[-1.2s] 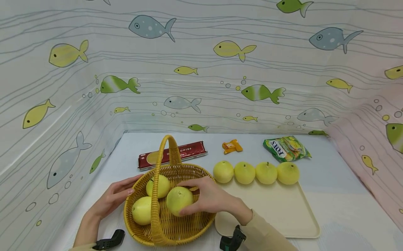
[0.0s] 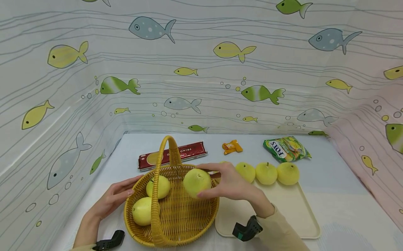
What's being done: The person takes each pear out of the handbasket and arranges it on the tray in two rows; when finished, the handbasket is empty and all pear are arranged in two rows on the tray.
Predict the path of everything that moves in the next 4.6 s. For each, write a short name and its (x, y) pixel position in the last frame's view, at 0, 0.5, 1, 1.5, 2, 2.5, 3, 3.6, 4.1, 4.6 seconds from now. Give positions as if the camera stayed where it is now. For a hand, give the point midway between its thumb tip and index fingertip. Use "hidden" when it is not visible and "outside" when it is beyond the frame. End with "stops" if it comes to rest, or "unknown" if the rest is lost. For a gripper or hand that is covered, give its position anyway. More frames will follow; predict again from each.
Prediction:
yellow pear: (197, 183) (209, 174) (217, 171) (228, 173) (232, 178) (230, 185) (230, 193) (232, 197) (230, 194) (229, 193)
right hand: (192, 182) (204, 173) (214, 170) (225, 172) (229, 178) (227, 184) (226, 193) (228, 196) (226, 193) (225, 193)

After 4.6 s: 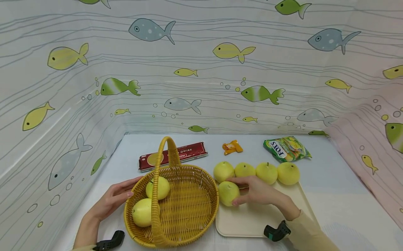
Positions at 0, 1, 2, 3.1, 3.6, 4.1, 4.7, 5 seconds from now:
right hand: (225, 193) (227, 192) (229, 190) (208, 179) (179, 193) (161, 203) (149, 214) (149, 214)

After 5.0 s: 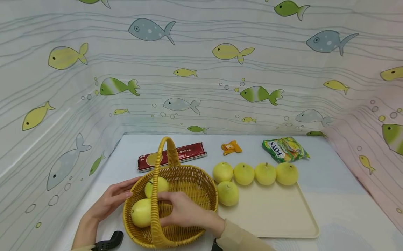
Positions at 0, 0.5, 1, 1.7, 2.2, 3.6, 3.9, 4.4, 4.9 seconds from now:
yellow pear: (144, 213) (144, 213) (143, 215) (151, 226) (152, 227) (157, 220) (164, 209) (179, 200) (200, 190)
right hand: (148, 214) (147, 218) (146, 218) (146, 224) (146, 226) (151, 222) (158, 210) (173, 201) (195, 191)

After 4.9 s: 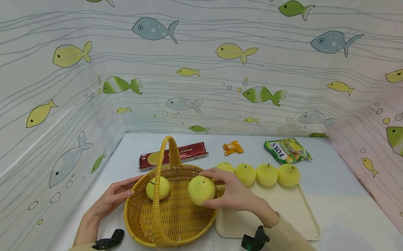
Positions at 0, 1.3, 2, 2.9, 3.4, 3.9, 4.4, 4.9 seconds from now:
yellow pear: (201, 190) (254, 181) (253, 186) (252, 198) (253, 199) (252, 195) stops
right hand: (196, 190) (251, 180) (252, 186) (250, 198) (252, 197) stops

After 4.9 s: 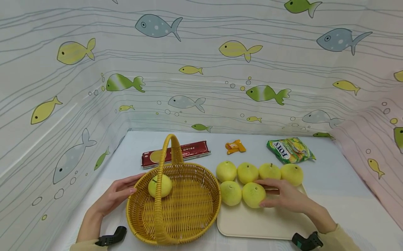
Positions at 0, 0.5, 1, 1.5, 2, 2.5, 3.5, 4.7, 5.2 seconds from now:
right hand: (253, 194) (255, 193) (258, 186) (250, 177) (218, 182) (192, 186) (165, 195) (157, 183) (154, 190)

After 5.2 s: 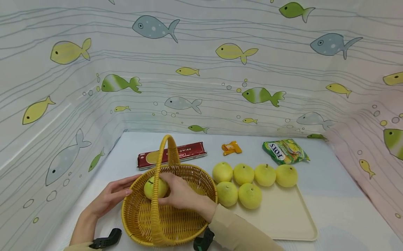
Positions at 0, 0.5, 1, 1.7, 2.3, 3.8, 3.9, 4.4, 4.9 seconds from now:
yellow pear: (156, 189) (152, 194) (144, 202) (145, 219) (150, 225) (160, 211) (164, 208) (175, 199) (187, 193)
right hand: (150, 191) (150, 196) (148, 204) (146, 215) (147, 224) (153, 215) (156, 211) (169, 200) (180, 193)

